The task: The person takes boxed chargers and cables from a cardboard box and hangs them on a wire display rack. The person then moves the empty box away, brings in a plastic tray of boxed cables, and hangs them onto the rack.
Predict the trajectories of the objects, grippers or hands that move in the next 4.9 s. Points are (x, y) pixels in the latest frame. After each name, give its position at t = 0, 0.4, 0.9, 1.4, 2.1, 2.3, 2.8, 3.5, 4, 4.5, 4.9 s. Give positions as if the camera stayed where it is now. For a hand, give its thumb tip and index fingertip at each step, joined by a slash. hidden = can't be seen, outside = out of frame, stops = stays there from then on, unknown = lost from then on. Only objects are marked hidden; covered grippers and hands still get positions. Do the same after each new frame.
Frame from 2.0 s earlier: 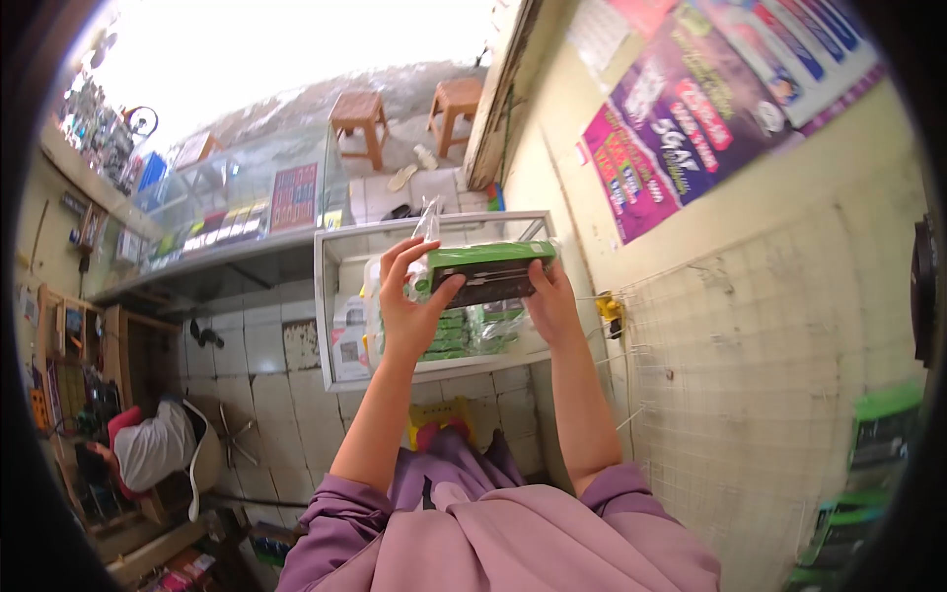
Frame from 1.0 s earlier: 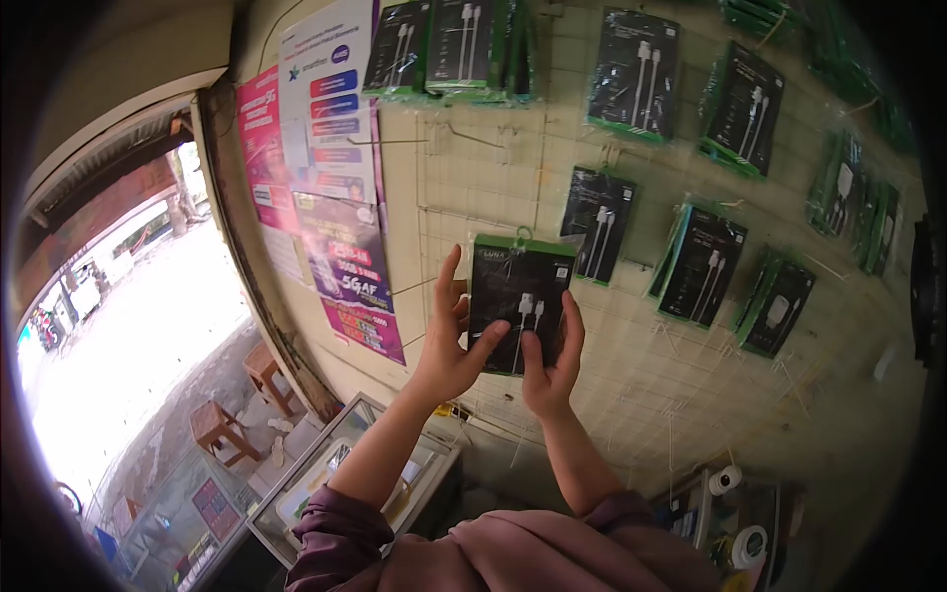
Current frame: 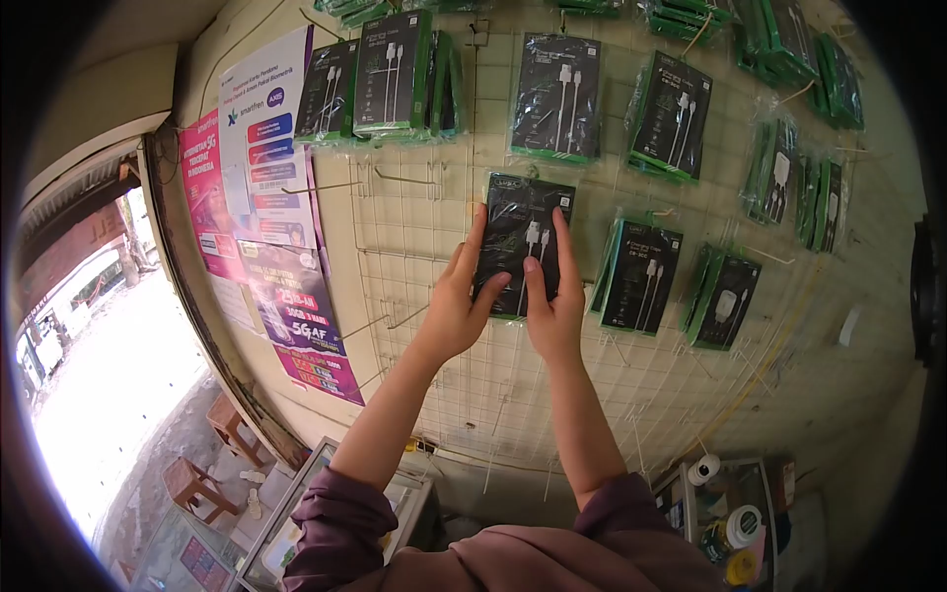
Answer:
black and green cable box: (317, 511) (317, 511) (317, 511) (317, 511) (317, 511) (313, 504) (292, 494) (337, 417) (366, 263) (366, 251) (358, 293)
left hand: (500, 275)/(478, 208) (502, 272)/(477, 205) (507, 301)/(496, 238) (363, 424)/(357, 400) (330, 538)/(318, 533) (332, 529)/(320, 524) (312, 505)/(282, 496) (317, 386)/(311, 378) (356, 288)/(313, 231) (358, 276)/(315, 220) (336, 270)/(320, 261)
right hand: (536, 258)/(559, 216) (538, 203)/(542, 175) (533, 226)/(542, 193) (402, 397)/(407, 367) (337, 513)/(334, 495) (335, 512)/(339, 496) (311, 491)/(306, 474) (355, 447)/(357, 405) (374, 293)/(379, 273) (374, 277)/(385, 255) (374, 308)/(411, 261)

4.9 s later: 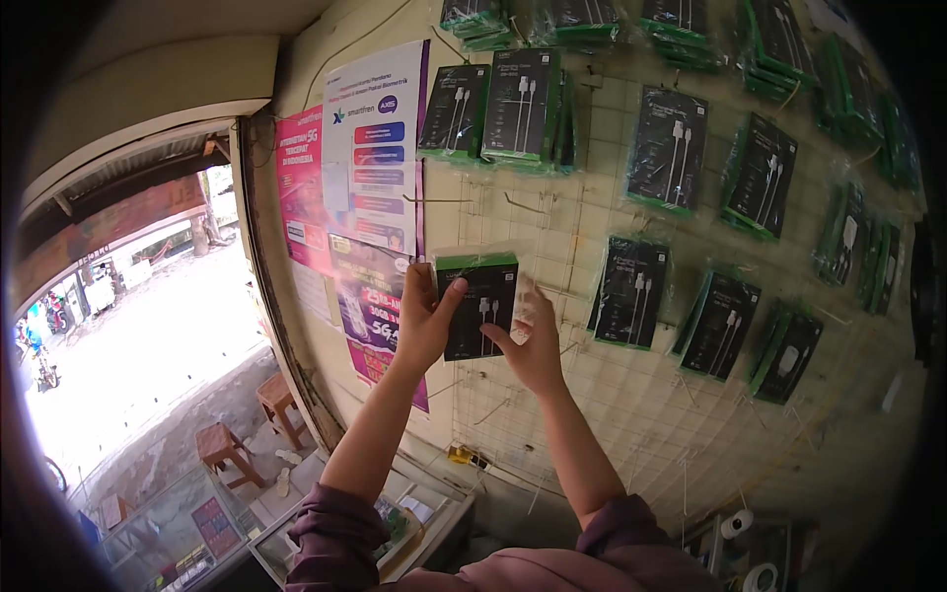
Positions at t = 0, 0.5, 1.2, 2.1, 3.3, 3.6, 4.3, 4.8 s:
black and green cable box: (475, 306) (477, 341) (478, 328) (473, 312) (497, 279) (502, 284) (505, 281) (510, 281)
left hand: (459, 282)/(442, 271) (464, 302)/(447, 258) (473, 287)/(469, 235) (472, 232)/(471, 211) (503, 198)/(497, 207) stops
right hand: (487, 322)/(527, 284) (523, 283)/(577, 238) (506, 266)/(529, 213) (504, 245)/(523, 198) (523, 203)/(533, 220) (523, 211)/(530, 226) (524, 210)/(530, 219) (530, 201)/(534, 215)

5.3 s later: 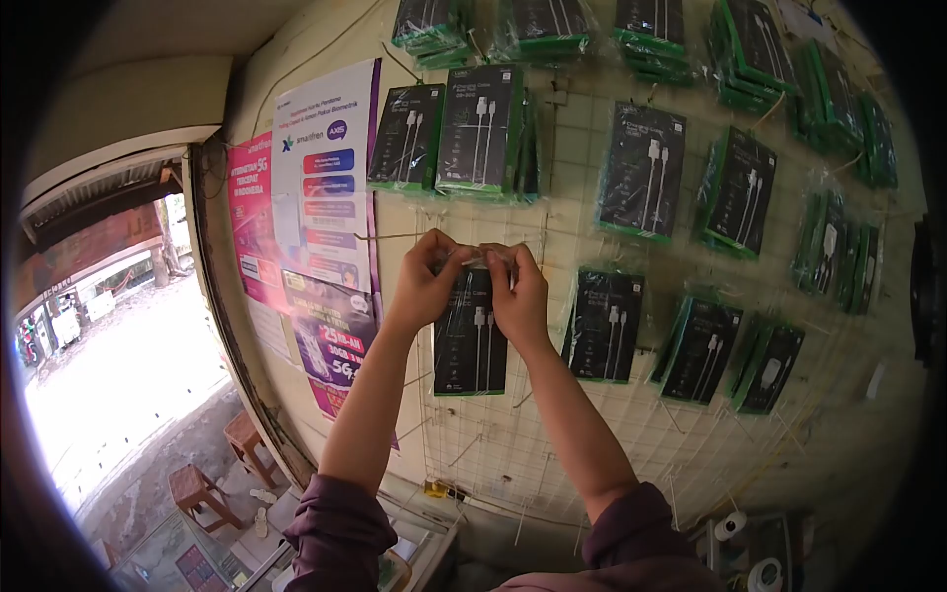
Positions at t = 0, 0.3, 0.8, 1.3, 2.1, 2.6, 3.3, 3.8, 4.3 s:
black and green cable box: (471, 329) (478, 331) (481, 321) (463, 330) (452, 325) (465, 306) (465, 306) (486, 304) (496, 298)
left hand: (465, 251)/(457, 257) (469, 256)/(461, 260) (477, 244)/(465, 251) (468, 254)/(458, 261) (459, 267)/(448, 252) (467, 260)/(466, 235) (473, 252)/(483, 238) (490, 257)/(490, 240) (466, 325)/(470, 301)
right hand: (489, 256)/(492, 258) (492, 258)/(495, 260) (503, 249)/(501, 250) (509, 277)/(498, 264) (499, 278)/(497, 266) (508, 247)/(507, 236) (514, 257)/(512, 243) (512, 288)/(519, 253) (494, 331)/(506, 286)

